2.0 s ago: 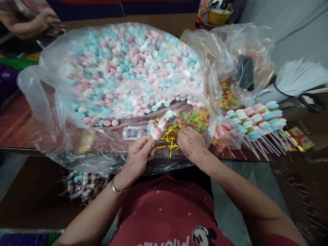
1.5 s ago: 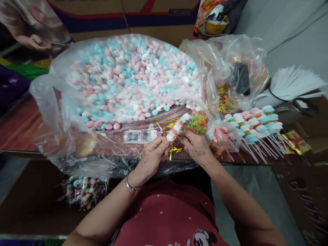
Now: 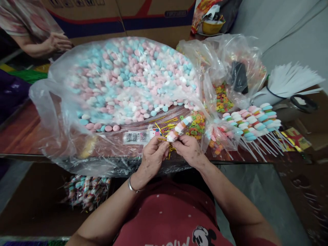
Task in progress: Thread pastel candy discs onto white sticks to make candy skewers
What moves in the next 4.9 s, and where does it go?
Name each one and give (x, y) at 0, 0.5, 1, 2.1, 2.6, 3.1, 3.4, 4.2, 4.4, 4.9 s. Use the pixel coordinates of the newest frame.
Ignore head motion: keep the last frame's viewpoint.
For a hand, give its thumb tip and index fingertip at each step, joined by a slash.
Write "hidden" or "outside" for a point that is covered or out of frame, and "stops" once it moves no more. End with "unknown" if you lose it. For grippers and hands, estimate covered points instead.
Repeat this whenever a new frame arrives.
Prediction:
wrapped candy skewer: (179, 128) (181, 128) hidden (169, 143) hidden hidden hidden hidden hidden hidden
gold twist tie: (167, 140) hidden hidden (164, 125) hidden hidden hidden hidden hidden hidden
left hand: (169, 142)/(168, 144) (172, 140)/(168, 145) (171, 156)/(175, 157) (119, 130)/(153, 140) unknown
right hand: (171, 140)/(169, 143) (172, 143)/(169, 142) (173, 154)/(173, 153) (171, 128)/(168, 133) (148, 151)/(146, 156) (162, 136)/(161, 140) (167, 140)/(166, 144) (163, 137)/(162, 143) (162, 134)/(161, 138) (167, 143)/(162, 146)

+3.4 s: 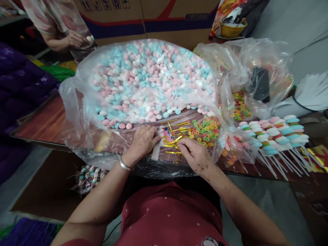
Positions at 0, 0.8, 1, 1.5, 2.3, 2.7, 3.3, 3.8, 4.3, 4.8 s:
left hand: (161, 136)/(156, 138) (156, 134)/(156, 141) (156, 135)/(156, 141) (159, 138)/(158, 140) (159, 137)/(156, 140) (160, 136)/(159, 138) (164, 136)/(161, 138) (162, 134)/(160, 138) (162, 135)/(161, 138) (159, 133)/(161, 128)
right hand: (180, 145)/(177, 149) (175, 141)/(174, 147) (174, 138)/(172, 142) (179, 148)/(173, 150) (187, 133)/(182, 132) (179, 135)/(175, 135) (176, 133)/(173, 135) (177, 132)/(174, 136) (176, 132)/(173, 134) (167, 130)/(164, 132)

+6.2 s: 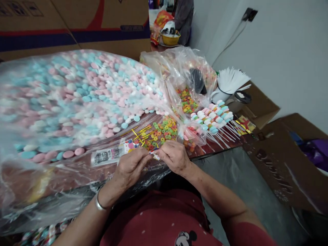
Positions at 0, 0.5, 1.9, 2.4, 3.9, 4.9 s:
pastel candy skewer: hidden hidden (178, 139) (163, 148) (154, 150) (146, 181)
clear printed candy wrapper: (153, 156) (156, 156) (136, 157) (135, 156) (133, 159) (119, 208)
left hand: (150, 156)/(150, 160) (153, 154)/(154, 159) (135, 156)/(137, 161) (135, 156)/(135, 163) (141, 163)/(143, 159) (134, 213)/(140, 196)
right hand: (155, 150)/(163, 159) (159, 164)/(161, 143) (202, 140)/(195, 136) (189, 145)/(179, 143) (173, 143)/(171, 147) (162, 161)/(165, 169)

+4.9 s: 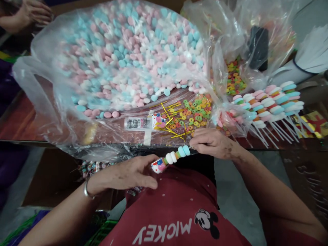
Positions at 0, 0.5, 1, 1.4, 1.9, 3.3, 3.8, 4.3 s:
pastel candy skewer: (172, 157) (170, 160) (171, 153) (172, 149) (170, 145) (164, 129) stops
clear printed candy wrapper: (149, 172) (155, 179) (142, 172) (144, 163) (142, 161) (141, 123) (141, 119) (143, 119)
left hand: (160, 181)/(164, 168) (174, 179)/(173, 164) (167, 174)/(167, 159) (168, 166)/(166, 154) (172, 155)/(175, 146) (143, 106)/(148, 111) (148, 101)/(151, 109) (147, 109)/(153, 113)
right hand: (193, 144)/(193, 152) (183, 147)/(185, 155) (189, 143)/(192, 151) (192, 140)/(193, 148) (188, 141)/(189, 148) (183, 139)/(180, 144) (179, 139)/(175, 145) (182, 138)/(180, 134)

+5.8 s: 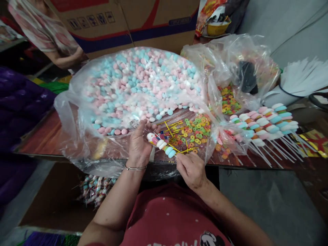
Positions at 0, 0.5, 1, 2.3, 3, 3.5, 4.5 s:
pastel candy skewer: (162, 145) (160, 145) (163, 141) (162, 141) (162, 142) (158, 141) (155, 165)
clear printed candy wrapper: (143, 133) (144, 130) (155, 133) (158, 138) (159, 140) (155, 138) (153, 166)
left hand: (142, 117)/(145, 123) (146, 117)/(147, 126) (167, 129)/(165, 131) (162, 127)/(165, 133) (157, 123)/(158, 131) (159, 125)/(159, 136) (146, 129)/(151, 131)
right hand: (179, 158)/(174, 161) (174, 162)/(169, 166) (175, 154)/(171, 157) (172, 149)/(175, 159) (175, 150)/(174, 153) (176, 150)/(174, 156) (167, 155)/(169, 159)

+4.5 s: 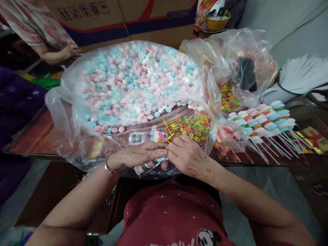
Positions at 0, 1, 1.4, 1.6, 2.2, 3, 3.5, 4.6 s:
pastel candy skewer: (153, 163) (156, 170) (156, 169) (155, 169) (155, 167) (160, 166) (165, 168) (157, 175)
clear printed candy wrapper: (151, 165) (154, 172) (162, 164) (166, 161) (155, 171) (160, 170) (164, 172) (154, 176)
gold twist tie: hidden hidden hidden hidden hidden (176, 136) (167, 147) hidden
left hand: (143, 126)/(149, 128) (172, 158)/(166, 165) (169, 172)/(174, 171) (164, 164)/(166, 166) (163, 153)/(160, 157) (166, 152)/(164, 155) (171, 152)/(168, 153) (174, 179)/(178, 176)
right hand: (166, 153)/(168, 157) (172, 161)/(163, 154) (174, 165)/(178, 173) (185, 151)/(182, 156) (184, 143)/(184, 144) (179, 135)/(176, 138) (172, 151)/(176, 161) (173, 174)/(172, 170)

